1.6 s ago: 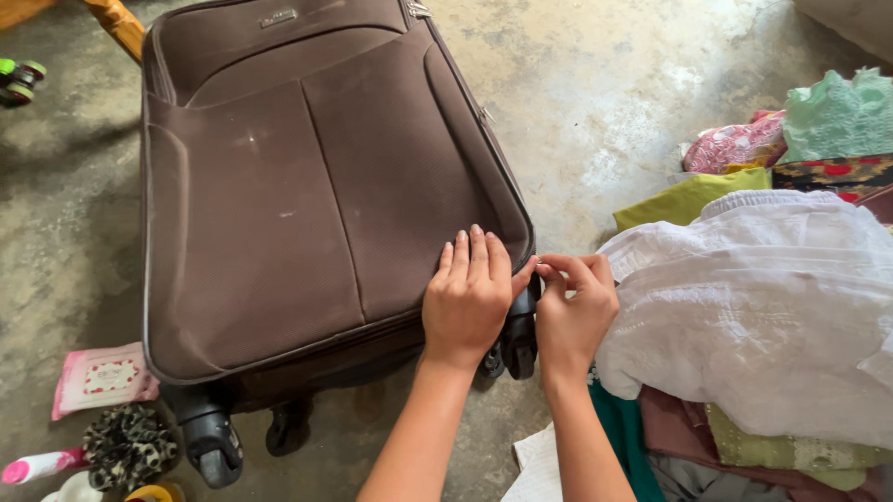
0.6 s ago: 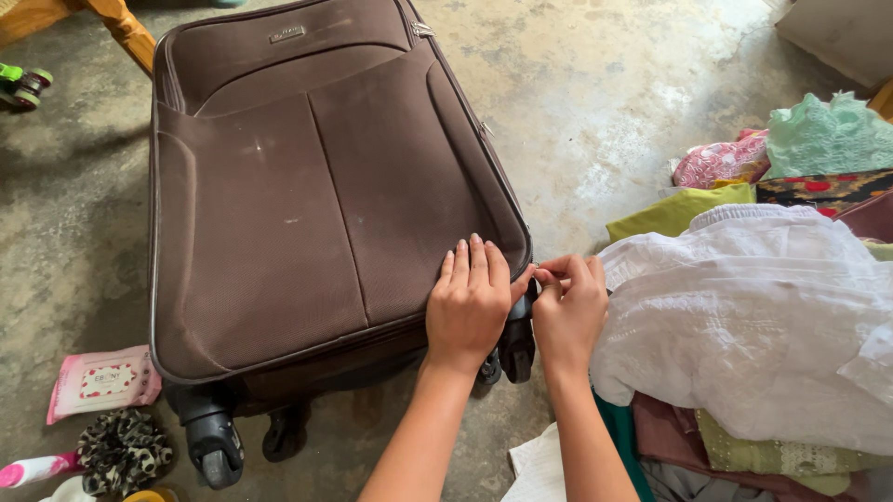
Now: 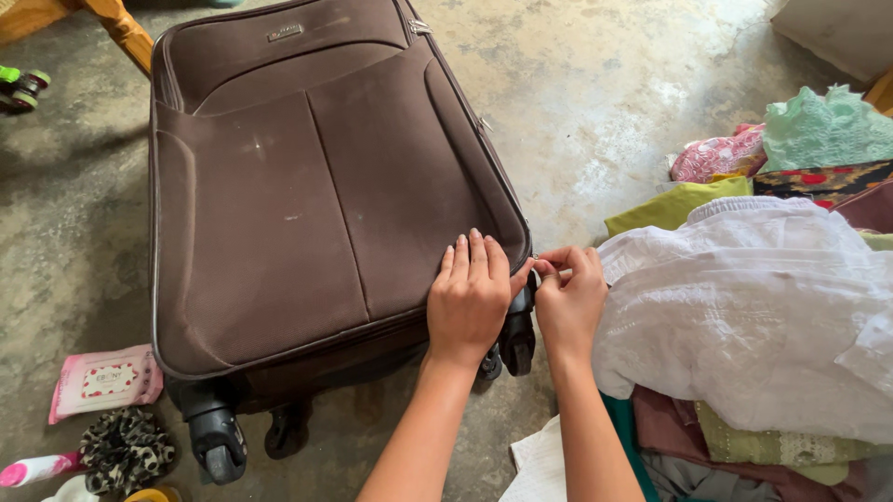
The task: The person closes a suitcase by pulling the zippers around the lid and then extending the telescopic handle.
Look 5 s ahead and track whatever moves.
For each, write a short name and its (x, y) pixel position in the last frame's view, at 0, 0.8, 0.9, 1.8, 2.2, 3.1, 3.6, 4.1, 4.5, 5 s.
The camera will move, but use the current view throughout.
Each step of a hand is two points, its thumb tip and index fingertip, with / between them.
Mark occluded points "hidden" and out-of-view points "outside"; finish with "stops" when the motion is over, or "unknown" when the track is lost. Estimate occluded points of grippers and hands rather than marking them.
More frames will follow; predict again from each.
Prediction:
brown wheeled suitcase: (335, 204) (338, 207) (335, 212) (335, 205) (332, 203) (329, 205) (317, 199) (309, 208) (320, 210) (306, 215)
left hand: (528, 263)/(485, 240) (528, 269)/(485, 243) (528, 272)/(485, 246) (528, 264)/(486, 241) (528, 264)/(485, 242) (517, 283)/(485, 244) (227, 291)/(169, 237) (182, 277)/(164, 250) (248, 297)/(206, 277) (268, 336)/(269, 298)
right hand: (547, 265)/(544, 260) (551, 248)/(545, 249) (550, 237)/(544, 238) (547, 236)/(536, 237) (545, 238)/(533, 238) (542, 242)/(524, 233) (518, 242)/(531, 217) (340, 361)/(350, 295) (447, 325)/(427, 262) (287, 390)/(284, 340)

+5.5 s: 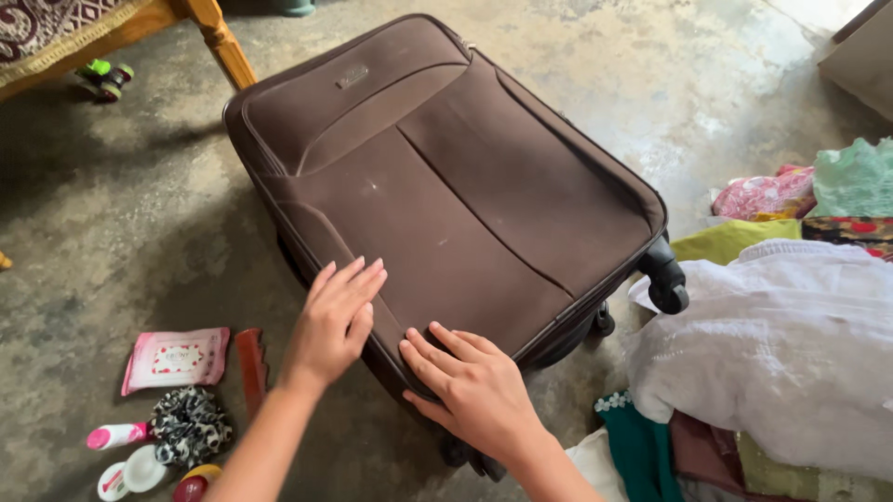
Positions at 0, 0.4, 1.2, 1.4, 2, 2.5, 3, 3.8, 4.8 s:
brown wheeled suitcase: (446, 216) (465, 213) (491, 176) (491, 181) (494, 160) (494, 153) (489, 166) (480, 168) (482, 168)
left hand: (365, 302)/(381, 272) (460, 311)/(455, 276) (364, 224)/(368, 197) (366, 236)/(369, 210) (429, 278)/(419, 240) (397, 273)/(407, 217) (400, 300)/(407, 250) (402, 290)/(391, 248) (275, 215)/(296, 229)
right hand: (409, 393)/(407, 342) (529, 381)/(505, 332) (453, 293)/(406, 247) (463, 298)/(410, 260) (546, 279)/(481, 259) (441, 272)/(411, 242) (453, 295)/(412, 272) (507, 281)/(512, 237) (384, 299)/(360, 251)

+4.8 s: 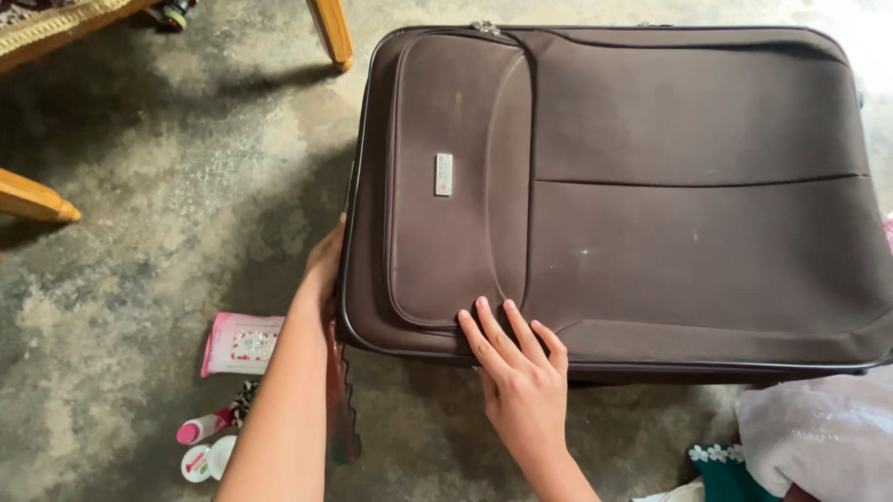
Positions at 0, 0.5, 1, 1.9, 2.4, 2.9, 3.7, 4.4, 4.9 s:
brown wheeled suitcase: (607, 202) (594, 199) (562, 155) hidden hidden hidden outside outside outside
left hand: (342, 219)/(360, 230) (339, 243)/(340, 228) (285, 202)/(263, 127) unknown
right hand: (484, 363)/(465, 310) (330, 317)/(330, 265) (295, 267)/(287, 229) unknown

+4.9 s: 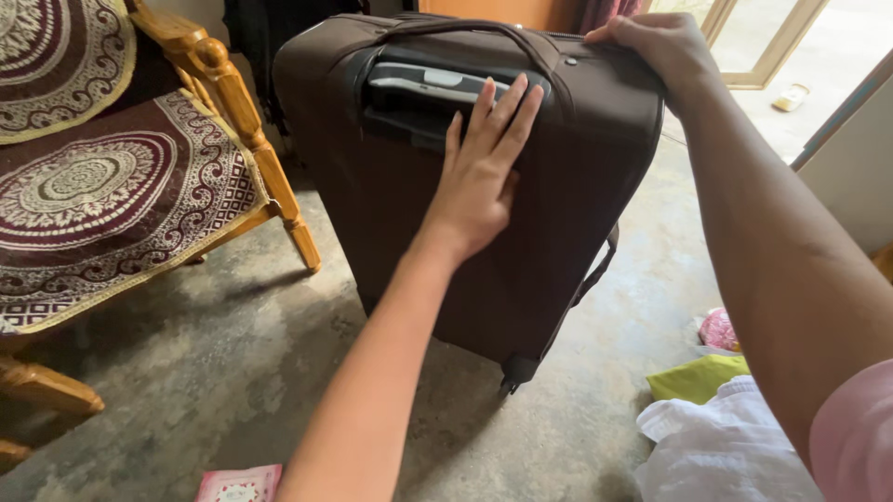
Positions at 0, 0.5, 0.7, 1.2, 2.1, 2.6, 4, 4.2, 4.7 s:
brown wheeled suitcase: (467, 202) (478, 234) (485, 243) (509, 245) (496, 238) (493, 236) (485, 206) (481, 201) (491, 199)
left hand: (508, 174)/(539, 92) (489, 153)/(497, 98) (482, 153)/(498, 104) (486, 157)/(494, 108) (435, 88)/(413, 72) (504, 126)/(464, 113) (340, 74)/(355, 68) (337, 69)/(353, 54) (374, 52)/(367, 52)
right hand: (614, 24)/(598, 38) (628, 53)/(625, 64) (618, 68)/(615, 75) (654, 87)/(616, 96) (490, 200)/(534, 136) (541, 236)/(611, 149) (598, 79)/(608, 60) (598, 82)/(617, 62) (588, 103)/(607, 76)

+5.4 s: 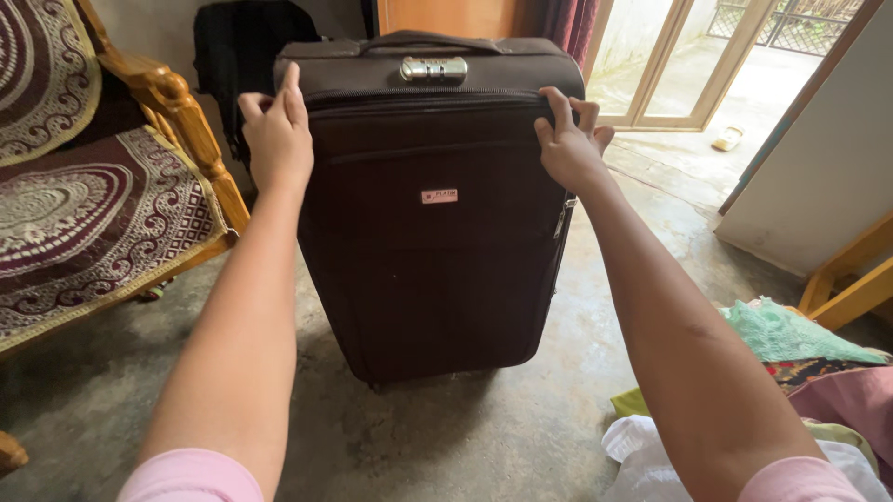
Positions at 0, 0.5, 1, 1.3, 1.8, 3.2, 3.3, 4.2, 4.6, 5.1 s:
brown wheeled suitcase: (433, 216) (432, 218) (430, 219) (437, 227) (430, 214) (454, 227) (451, 229) (455, 236) (417, 245) (384, 228)
left hand: (294, 88)/(295, 70) (294, 119)/(290, 87) (291, 148)/(294, 93) (417, 193)/(429, 146) (406, 214)/(421, 153) (522, 127)/(471, 105) (529, 126)/(489, 111) (459, 149)/(438, 122) (373, 157)/(378, 122) (404, 133)/(392, 107)
right hand: (539, 125)/(542, 94) (540, 124)/(546, 91) (532, 139)/(542, 94) (455, 194)/(447, 144) (455, 212)/(439, 147) (486, 200)/(499, 131) (473, 204)/(480, 150) (562, 137)/(541, 119) (451, 176)/(443, 114) (445, 161)/(438, 91)

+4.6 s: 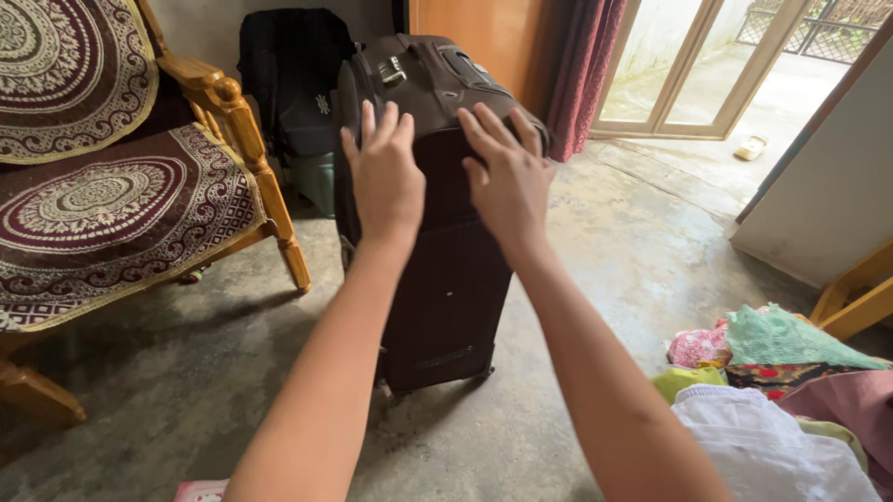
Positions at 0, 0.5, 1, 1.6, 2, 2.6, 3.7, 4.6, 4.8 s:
brown wheeled suitcase: (435, 223) (408, 206) (382, 212) (370, 206) (385, 210) (408, 215) (400, 214) (400, 216) (405, 221)
left hand: (402, 145)/(408, 115) (431, 125)/(422, 103) (349, 110)/(347, 113) (405, 117)/(351, 87) (337, 129)/(317, 95) (294, 119)/(297, 87) (378, 124)/(379, 95) (487, 201)/(485, 135) (487, 209)/(488, 141)
right hand: (469, 164)/(466, 110) (464, 151)/(462, 90) (396, 159)/(397, 111) (447, 125)/(442, 102) (456, 92)/(450, 45) (446, 116)/(455, 82) (458, 156)/(440, 103) (526, 173)/(530, 113) (531, 171)/(535, 114)

